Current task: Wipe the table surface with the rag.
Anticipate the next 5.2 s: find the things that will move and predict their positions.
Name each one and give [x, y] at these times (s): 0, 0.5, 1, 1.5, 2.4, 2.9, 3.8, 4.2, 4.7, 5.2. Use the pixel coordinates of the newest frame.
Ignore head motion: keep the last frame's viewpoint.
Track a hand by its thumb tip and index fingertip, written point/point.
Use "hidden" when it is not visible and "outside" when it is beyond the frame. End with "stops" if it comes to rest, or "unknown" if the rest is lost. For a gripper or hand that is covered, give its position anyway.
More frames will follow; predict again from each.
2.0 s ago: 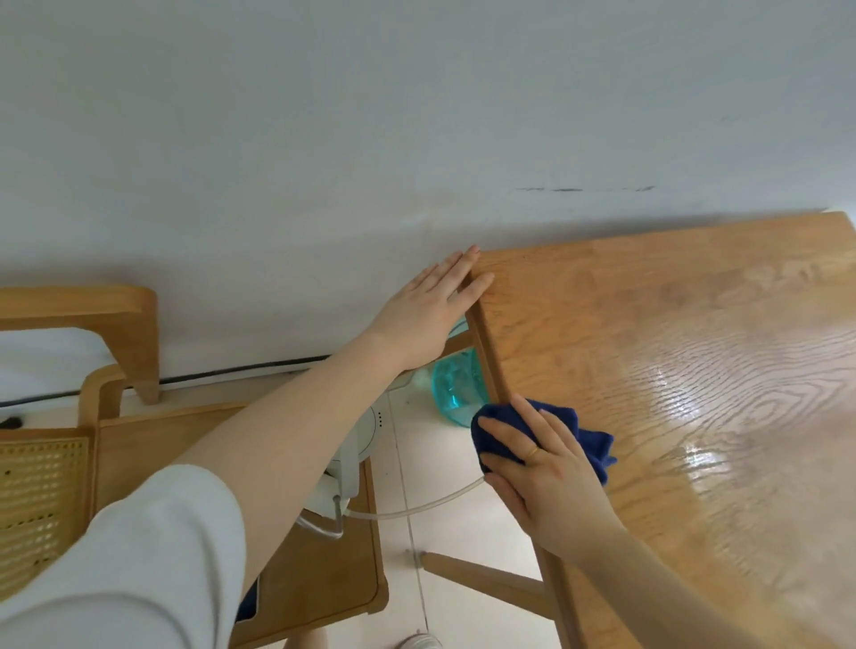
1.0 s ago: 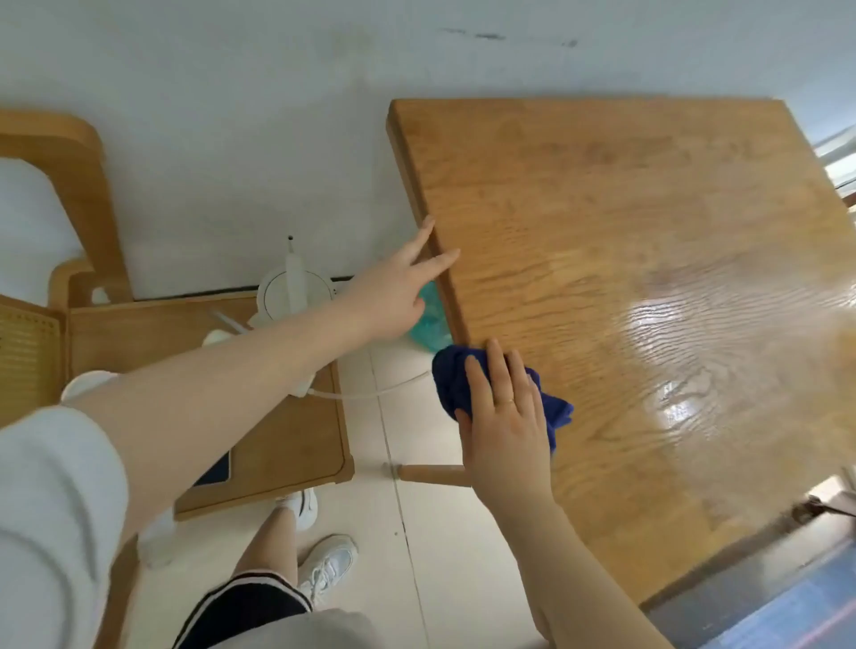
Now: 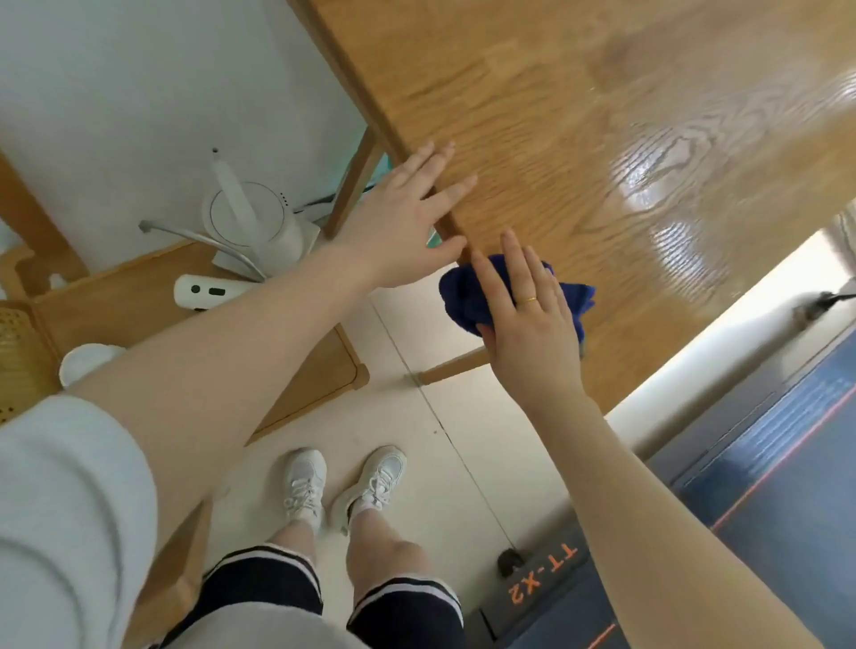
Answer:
dark blue rag: [511, 300] [560, 383] [590, 390] [673, 346] [741, 267] [784, 230] [789, 245] outside outside outside
left hand: [466, 241]/[473, 173] [526, 323]/[532, 250] [614, 333]/[602, 283] [625, 354]/[691, 247] [693, 348]/[699, 251] [731, 284]/[794, 186] [791, 255]/[794, 171] [833, 261]/[831, 166] outside outside
right hand: [491, 319]/[482, 262] [560, 362]/[598, 324] [588, 370]/[629, 356] [653, 319]/[721, 302] [738, 242]/[782, 226] [798, 206]/[830, 199] [779, 226]/[810, 211] outside outside outside

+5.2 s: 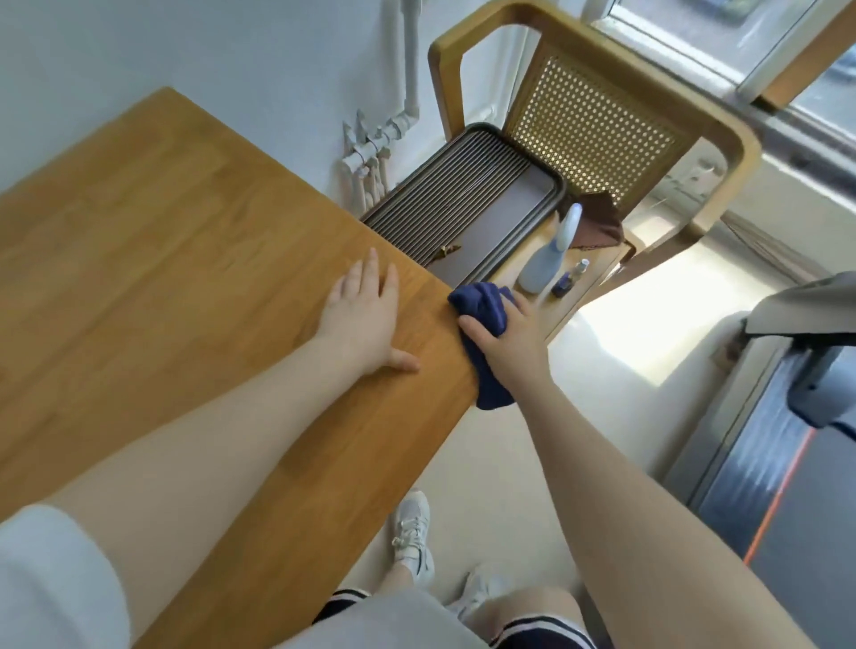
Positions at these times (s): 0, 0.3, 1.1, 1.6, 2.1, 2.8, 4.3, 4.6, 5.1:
dark blue rag: [484, 335] [469, 328] [383, 260] [362, 244] [301, 205] [248, 173] [278, 179] [295, 202] [391, 260]
left hand: [422, 363]/[390, 255] [425, 364]/[368, 250] [425, 350]/[341, 255] [399, 319]/[324, 239] [301, 261]/[217, 177] [293, 257]/[196, 185] [237, 196]/[147, 143] [229, 200]/[134, 138] [397, 388]/[308, 315]
right hand: [458, 310]/[479, 292] [453, 351]/[448, 284] [362, 273]/[344, 218] [342, 254]/[319, 200] [277, 205]/[267, 176] [223, 170]/[208, 135] [254, 184]/[232, 135] [273, 205]/[256, 159] [376, 262]/[355, 217]

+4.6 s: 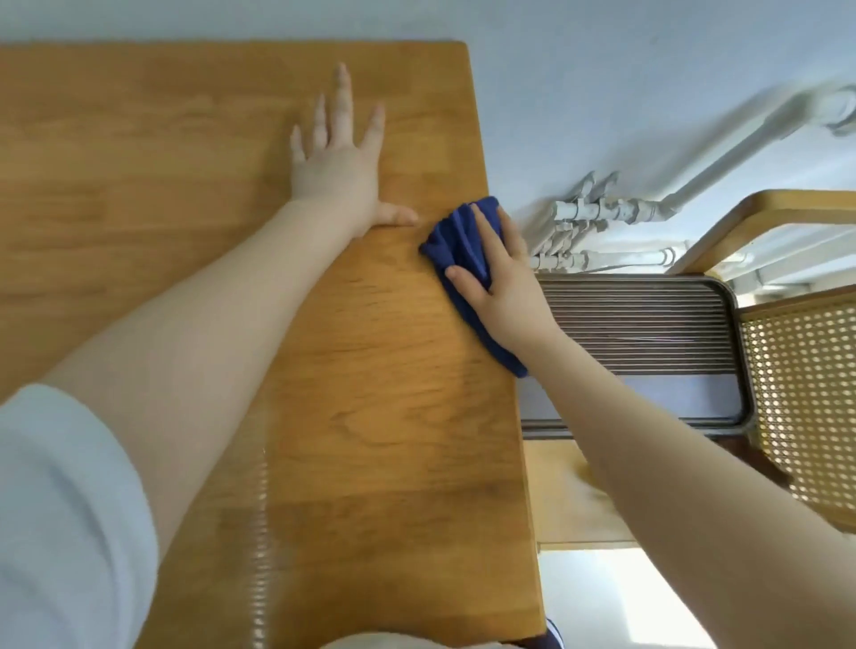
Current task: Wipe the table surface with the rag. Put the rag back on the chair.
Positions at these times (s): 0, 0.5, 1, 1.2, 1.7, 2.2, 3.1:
dark blue rag: [471, 272] [502, 433] outside outside hidden outside outside
left hand: [414, 214]/[382, 89] [374, 593]/[362, 437] outside/[378, 563] outside unknown
right hand: [447, 260]/[475, 198] [485, 428]/[510, 359] outside/[479, 648] outside unknown

